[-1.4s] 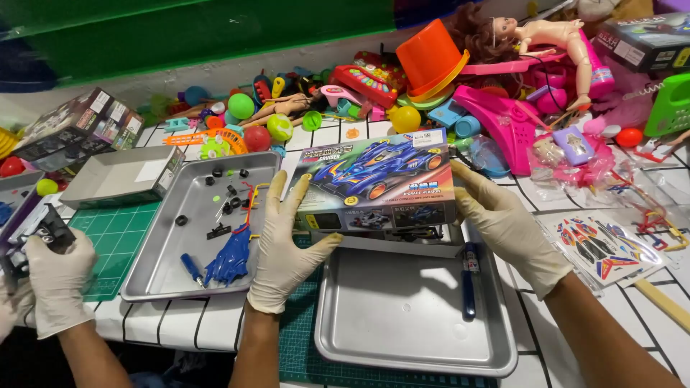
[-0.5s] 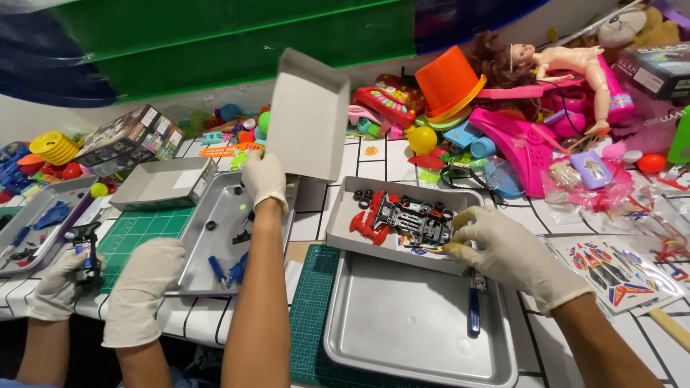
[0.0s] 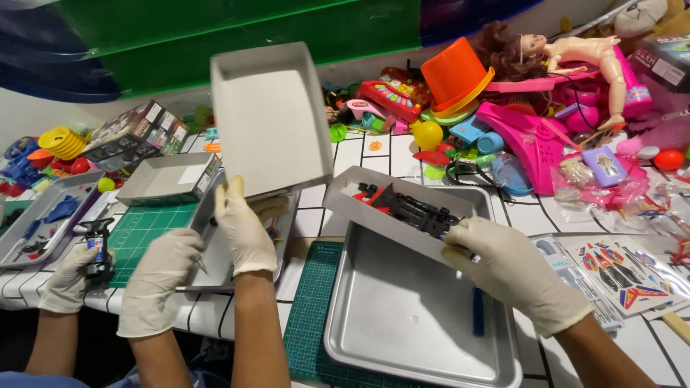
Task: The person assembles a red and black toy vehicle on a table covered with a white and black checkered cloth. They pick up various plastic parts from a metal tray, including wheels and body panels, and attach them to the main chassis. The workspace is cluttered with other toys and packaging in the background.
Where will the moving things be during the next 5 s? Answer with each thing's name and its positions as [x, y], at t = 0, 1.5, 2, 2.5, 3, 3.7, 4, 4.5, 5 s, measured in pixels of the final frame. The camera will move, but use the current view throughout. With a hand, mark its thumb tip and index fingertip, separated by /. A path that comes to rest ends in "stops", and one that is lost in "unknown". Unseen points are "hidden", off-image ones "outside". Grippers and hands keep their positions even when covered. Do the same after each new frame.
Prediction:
printed cardboard box lid: [271, 119] [327, 295] [364, 312] [401, 328] [408, 324] hidden hidden hidden hidden
cardboard box base with kit parts: [401, 216] [366, 241] [379, 250] [396, 250] [404, 256] [409, 278] stops
black toy car chassis: [415, 211] [348, 237] [368, 247] [388, 243] [403, 244] [409, 271] [408, 271] [402, 270] [387, 247]
red toy car body shell: [374, 196] [330, 229] [346, 235] [375, 224] [397, 230] [410, 248] [422, 248] [422, 248] [411, 234]
left hand: [235, 171]/[224, 175] [352, 316]/[325, 273] [358, 343]/[326, 284] [362, 331]/[333, 271] [354, 313]/[341, 261] [361, 305]/[356, 272] [403, 273]/[397, 245] [417, 258]/[411, 217] [377, 209]/[386, 192]
right hand: [451, 256]/[449, 247] [375, 341]/[354, 306] [443, 309]/[464, 303] [462, 315]/[452, 307] [474, 301]/[459, 242] [465, 320]/[453, 289] [483, 251]/[484, 239] [470, 250]/[473, 242] [421, 257]/[425, 227]

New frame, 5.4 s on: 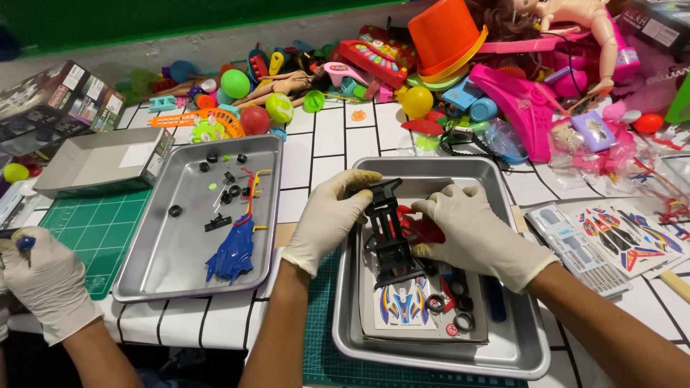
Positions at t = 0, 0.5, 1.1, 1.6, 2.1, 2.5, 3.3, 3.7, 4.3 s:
black toy car chassis: [390, 234] [378, 227] [385, 228] [380, 220] [376, 216] [383, 195] [441, 231] [405, 196] [383, 176]
red toy car body shell: [420, 228] [421, 233] [423, 230] [441, 197] [421, 209] [417, 217] stops
left hand: [375, 196]/[382, 177] [360, 188]/[368, 167] [371, 193]/[371, 183] [361, 181]/[363, 182] [353, 173]/[353, 169] [339, 170]/[339, 165] [415, 240]/[425, 234] [405, 200]/[411, 200] [399, 183]/[396, 177]
right hand: [419, 252]/[416, 210] [415, 248]/[416, 215] [420, 240]/[415, 195] [444, 197]/[440, 158] [433, 213]/[426, 193] [437, 200]/[424, 179] [448, 197]/[445, 150] [462, 189]/[472, 166] [448, 252]/[441, 250]

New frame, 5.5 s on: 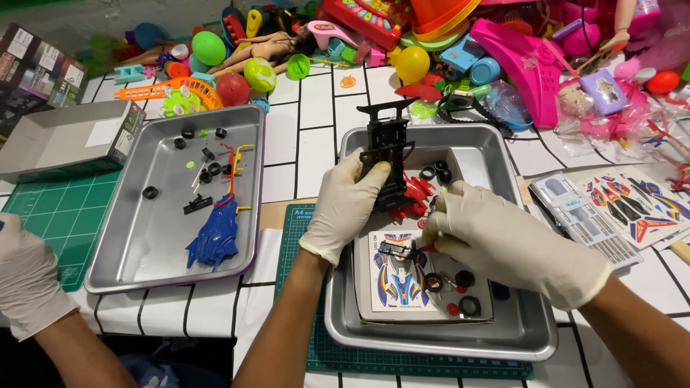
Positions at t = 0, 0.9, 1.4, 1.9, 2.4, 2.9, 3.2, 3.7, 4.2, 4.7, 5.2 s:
black toy car chassis: [388, 155] [389, 158] [392, 162] [395, 167] [418, 195] [418, 210] [419, 220] [420, 219] [422, 197] [414, 161] [411, 166]
small metal piece: hidden hidden [427, 247] [434, 210] [439, 193] [434, 185] [431, 193] hidden hidden hidden hidden
left hand: [390, 167]/[394, 162] [391, 168]/[394, 159] [394, 168]/[397, 159] [396, 172]/[398, 160] [418, 191]/[419, 165] [419, 195]/[438, 176] [435, 200]/[438, 189] [427, 193]/[431, 185] [411, 190]/[431, 176] [401, 177]/[375, 102] [380, 169]/[357, 115]
right hand: [439, 248]/[431, 235] [440, 276]/[427, 262] [437, 244]/[430, 241] [440, 211]/[430, 201] [444, 195]/[438, 184] [440, 185]/[441, 179] [433, 188]/[439, 185] [428, 208]/[423, 176] [453, 183]/[455, 152] [443, 198]/[439, 186] [453, 188]/[447, 183]

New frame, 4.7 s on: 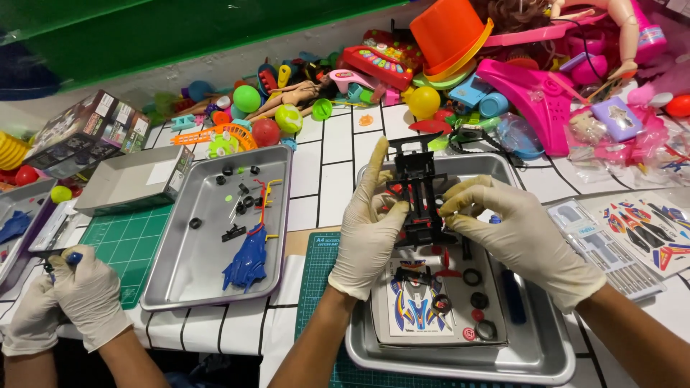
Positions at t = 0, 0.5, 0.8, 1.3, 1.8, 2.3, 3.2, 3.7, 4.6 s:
black toy car chassis: [418, 192] [417, 196] [432, 218] [439, 213] [449, 230] [432, 244] [430, 256] [430, 254] [444, 252]
left hand: [406, 207]/[381, 142] [390, 200]/[369, 152] [349, 176]/[429, 182] [409, 206]/[438, 192] [396, 210]/[445, 195] [426, 224]/[420, 179] [441, 225]/[437, 224] [432, 222]/[435, 221] [445, 233]/[442, 189]
right hand: [447, 225]/[443, 214] [456, 216]/[450, 211] [472, 211]/[468, 211] [485, 184]/[482, 178] [482, 193]/[479, 188] [468, 205]/[464, 194] [445, 229]/[448, 220] [447, 224]/[452, 219] [451, 213]/[462, 216]

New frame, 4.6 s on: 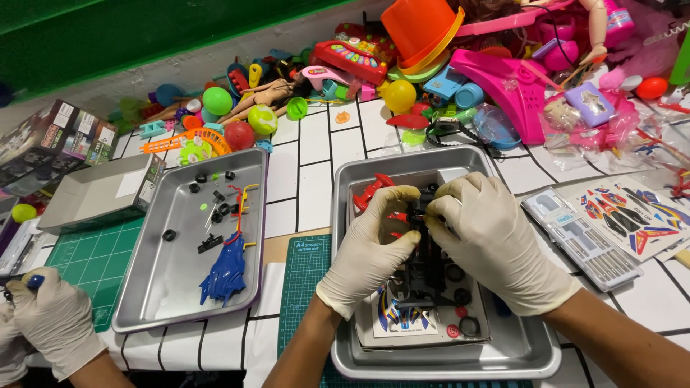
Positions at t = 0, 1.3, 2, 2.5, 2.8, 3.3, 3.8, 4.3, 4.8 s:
black toy car chassis: [424, 250] [408, 252] [420, 256] [421, 246] [423, 246] [418, 252] [415, 255] [385, 221] [390, 224]
left hand: [423, 231]/[418, 186] [397, 218]/[397, 202] [410, 230]/[426, 201] [406, 219]/[391, 170] [415, 218]/[427, 221] [408, 229]/[400, 245] [407, 230]/[388, 246] [366, 194]/[362, 211] [375, 202]/[381, 208]
right hand: [429, 210]/[440, 213] [433, 214]/[427, 202] [424, 223]/[422, 178] [427, 215]/[426, 178] [426, 218]/[426, 180] [424, 225]/[420, 187] [420, 227]/[416, 191] [437, 224]/[433, 211] [444, 245]/[443, 230]

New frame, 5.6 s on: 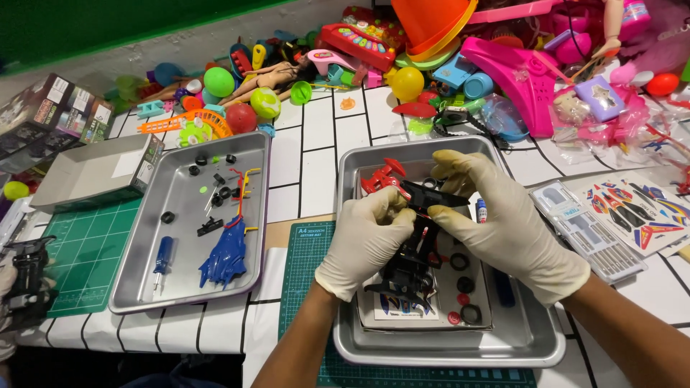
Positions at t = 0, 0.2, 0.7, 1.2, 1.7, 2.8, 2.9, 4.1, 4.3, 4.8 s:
left hand: [412, 217]/[413, 217] [412, 221]/[414, 223] [414, 224]/[415, 225] [412, 222]/[413, 225] [413, 225]/[414, 228] [404, 204]/[407, 206] [407, 206]/[409, 207] stops
right hand: [428, 213]/[436, 156] [424, 222]/[421, 172] [425, 219]/[419, 180] [422, 222]/[415, 180] [420, 218]/[413, 180] [426, 215]/[428, 192] [429, 203]/[422, 194] [433, 214]/[428, 205] [430, 216]/[423, 205] [428, 216]/[417, 205]

